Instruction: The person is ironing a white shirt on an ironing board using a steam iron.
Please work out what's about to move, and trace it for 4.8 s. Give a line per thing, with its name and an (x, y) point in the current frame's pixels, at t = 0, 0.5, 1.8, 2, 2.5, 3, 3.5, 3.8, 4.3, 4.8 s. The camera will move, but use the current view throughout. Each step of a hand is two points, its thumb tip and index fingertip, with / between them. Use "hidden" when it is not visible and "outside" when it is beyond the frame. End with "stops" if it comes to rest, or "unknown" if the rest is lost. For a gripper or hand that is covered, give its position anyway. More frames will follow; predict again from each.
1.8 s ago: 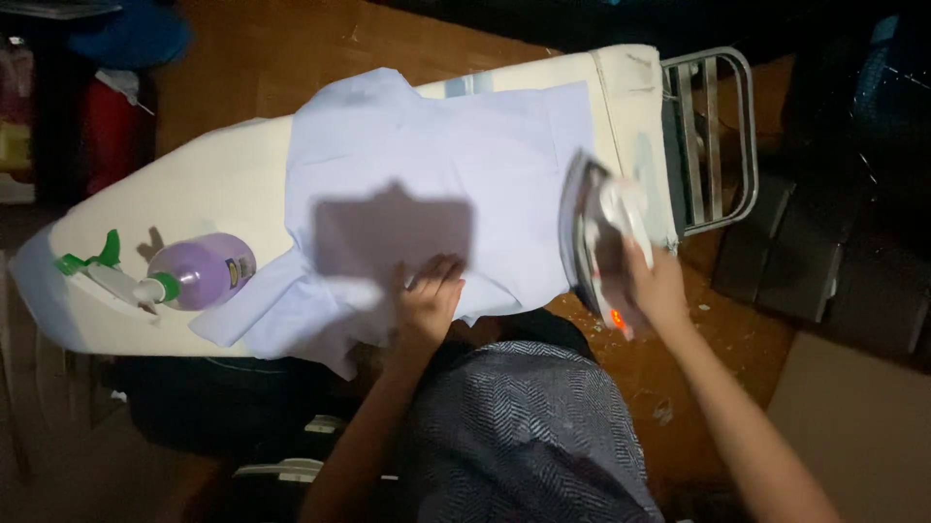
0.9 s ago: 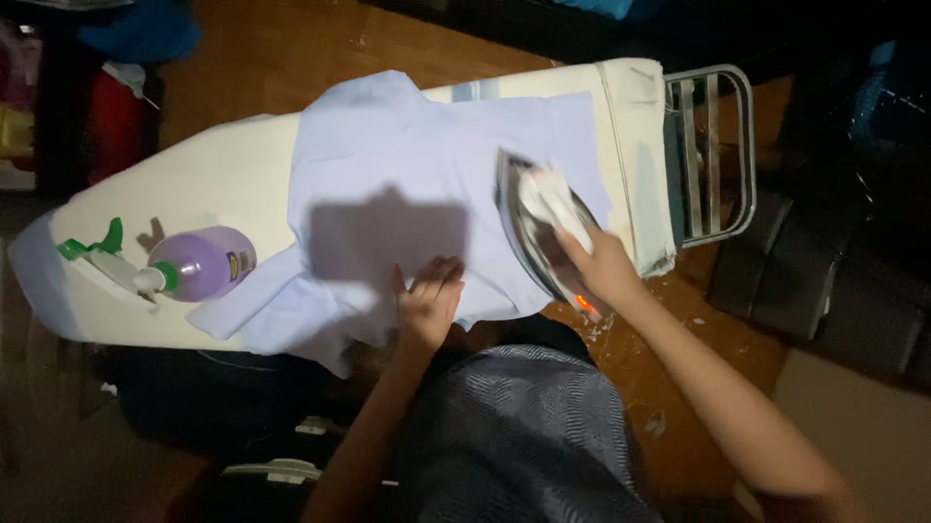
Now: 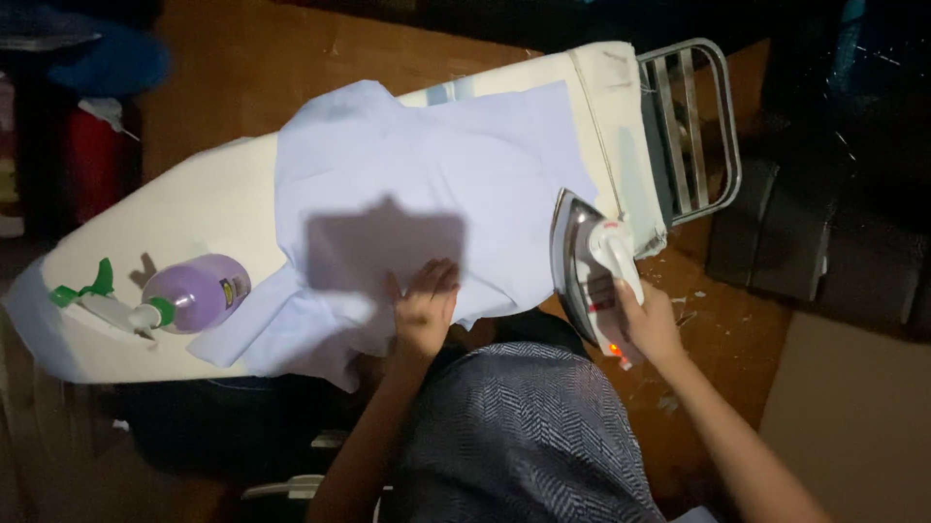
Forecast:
white steam iron: (596, 273) (560, 101) (443, 152) (430, 179) (393, 242) (406, 272) (438, 213) (495, 108) (526, 257) (573, 168)
white shirt: (419, 218) (419, 218) (389, 228) (376, 234) (397, 204) (376, 220) (400, 223) stops
left hand: (455, 287)/(440, 261) (452, 290)/(451, 271) (277, 287)/(255, 271) (282, 280)/(252, 276) (319, 300)/(292, 273) (278, 338)/(232, 320) (316, 254)/(319, 232) (337, 249)/(307, 218) (352, 248)/(326, 223) (470, 278)/(471, 260)
right hand: (618, 282)/(616, 288) (581, 59)/(574, 101) (451, 132)/(460, 162) (443, 167)/(467, 185) (391, 247)/(413, 238) (412, 279)/(422, 256) (440, 202)/(464, 209) (503, 65)/(509, 96) (544, 269)/(555, 253) (594, 152)/(600, 166)

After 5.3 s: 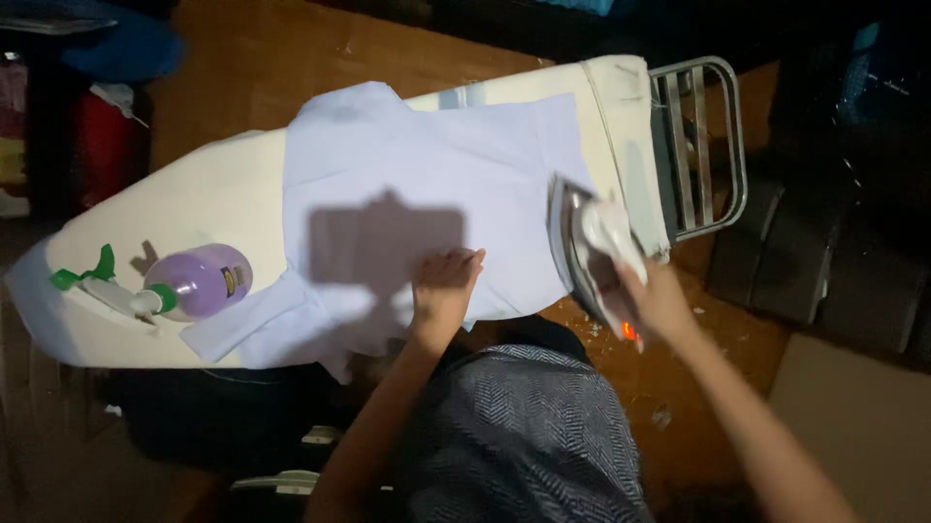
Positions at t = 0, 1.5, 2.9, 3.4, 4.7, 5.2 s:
white steam iron: (599, 259) (524, 170) (340, 237) (491, 132) (735, 184) (725, 152)
white shirt: (419, 221) (410, 212) (400, 208) (382, 226) (495, 211) (495, 211)
left hand: (481, 272)/(481, 252) (290, 248)/(289, 255) (298, 292)/(284, 276) (306, 286)/(278, 261) (758, 104)/(790, 98) (730, 109)/(745, 89)
right hand: (620, 266)/(625, 267) (536, 153)/(537, 184) (326, 248)/(358, 241) (493, 108)/(506, 149) (755, 171)/(738, 172) (746, 138)/(744, 126)

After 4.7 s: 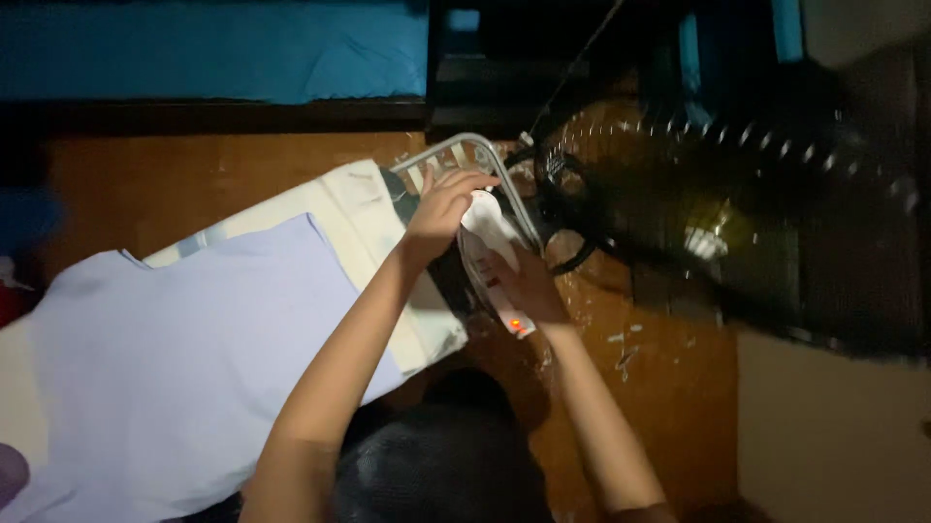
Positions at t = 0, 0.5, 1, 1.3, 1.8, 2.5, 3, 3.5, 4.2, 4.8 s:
white steam iron: (495, 261) (487, 228) (499, 228) (499, 228) (499, 228) (499, 228) (499, 228) (497, 238) (511, 296) (277, 421)
white shirt: (196, 370) (196, 370) (196, 370) (203, 383) (245, 380) (252, 404) (243, 403) stops
left hand: (463, 195)/(495, 182) (452, 201)/(458, 181) (156, 381)/(132, 361) (84, 434)/(65, 429) (113, 416)/(103, 418) (237, 406)/(195, 380) (267, 389)/(216, 358) (372, 352)/(365, 323) (320, 370)/(327, 343) (138, 442)/(130, 439)
right hand: (488, 254)/(487, 253) (487, 218)/(496, 201) (390, 345)/(392, 324) (363, 316)/(379, 297) (417, 319)/(434, 319) (301, 367)/(308, 321) (440, 306)/(465, 279) (496, 234)/(504, 227) (518, 301)/(532, 288) (276, 437)/(300, 394)

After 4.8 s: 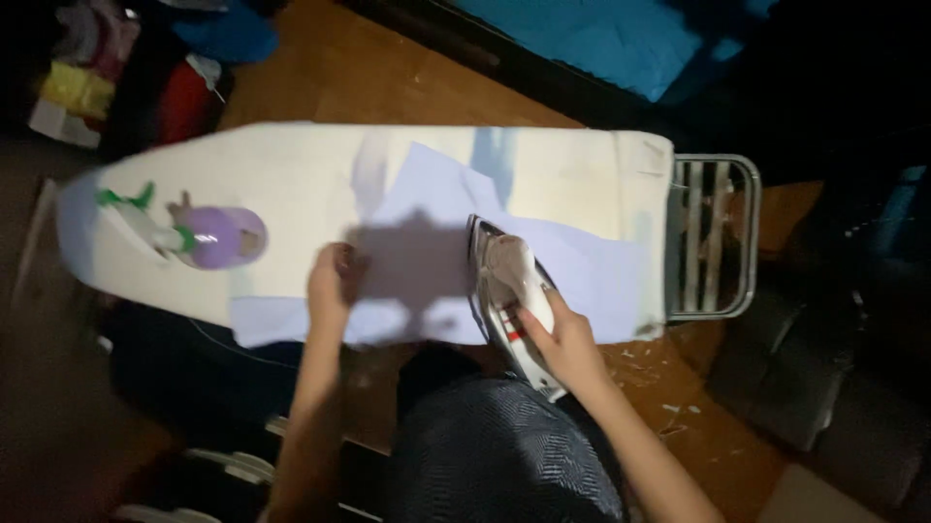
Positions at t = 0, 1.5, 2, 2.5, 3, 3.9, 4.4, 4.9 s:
white steam iron: (516, 302) (393, 216) (457, 205) (479, 236) (474, 172) (418, 265) (535, 250) (574, 290)
left hand: (360, 261)/(351, 255) (374, 281)/(355, 290) (367, 274)/(352, 288) (371, 276)/(352, 292) (366, 276)/(346, 293) (362, 273)/(353, 285) (373, 245)/(365, 243) (389, 220)/(380, 219)
right hand: (523, 314)/(540, 291) (389, 221)/(412, 211) (461, 204)/(490, 183) (475, 243)/(505, 218) (480, 161)/(508, 158) (419, 286)/(437, 256) (541, 248)/(556, 246) (586, 288)/(602, 288)

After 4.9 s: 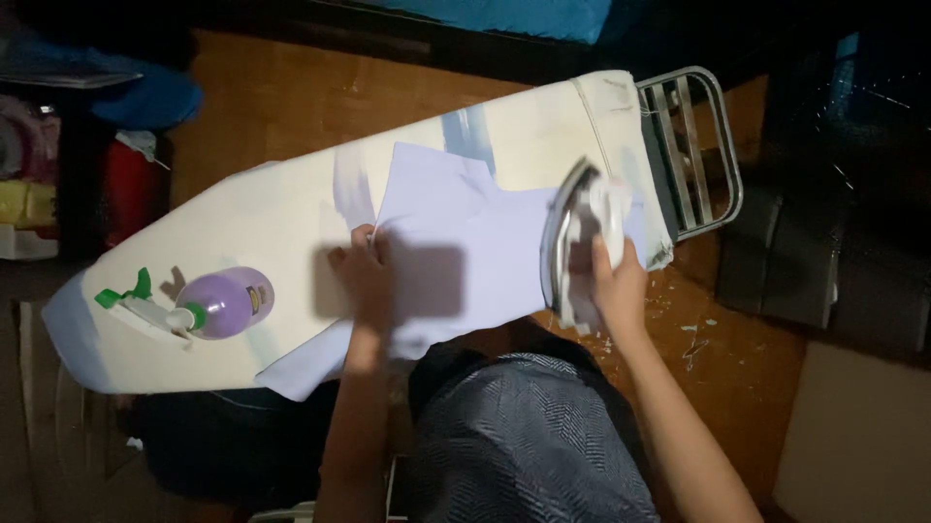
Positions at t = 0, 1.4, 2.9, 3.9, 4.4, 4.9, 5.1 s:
white steam iron: (585, 247) (374, 285) (411, 229) (684, 273) (767, 166) (759, 136) (747, 139)
left hand: (384, 231)/(373, 233) (368, 306)/(353, 306) (362, 304)/(347, 307) (520, 250)/(517, 234) (723, 181)/(742, 134) (698, 198)/(714, 165) (535, 183)/(537, 181)
right hand: (597, 241)/(609, 237) (388, 291)/(400, 255) (425, 226)/(436, 194) (675, 291)/(690, 271) (713, 189)/(723, 173) (721, 150)/(737, 136) (699, 174)/(701, 175)

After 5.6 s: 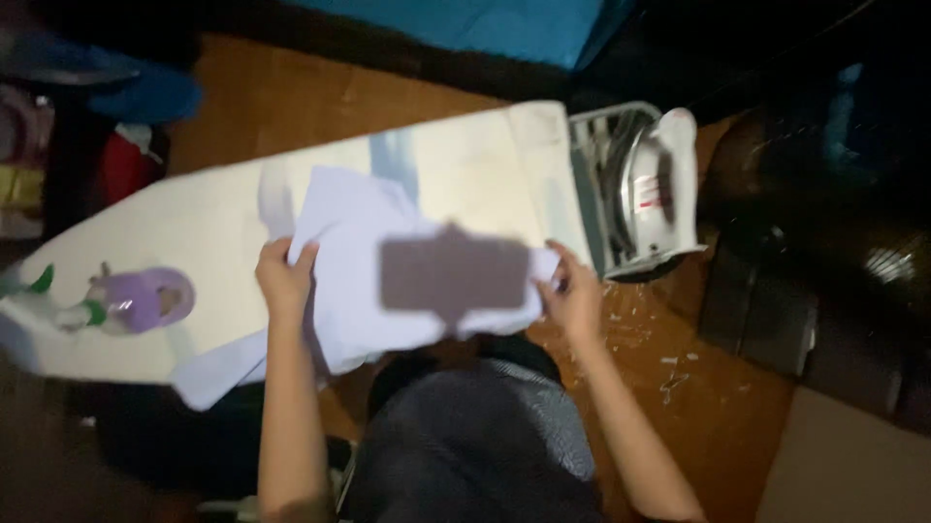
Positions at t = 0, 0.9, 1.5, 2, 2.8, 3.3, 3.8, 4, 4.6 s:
white shirt: (400, 283) (375, 255) (381, 245) (314, 160) (370, 193) (376, 236) (376, 232) (369, 232) (364, 228)
left hand: (314, 246)/(293, 239) (278, 351)/(256, 352) (301, 364)/(312, 358) (123, 116)/(141, 126) (278, 329)/(285, 311) (243, 291)/(256, 299) (202, 242)/(232, 232) (223, 233)/(261, 219) (209, 222)/(225, 203)
right hand: (532, 283)/(552, 242) (521, 291)/(548, 277) (530, 299)/(539, 291) (521, 77)/(524, 63) (531, 283)/(523, 270) (495, 207)/(516, 192) (520, 183)/(532, 182) (508, 176)/(530, 167) (490, 186)/(515, 158)

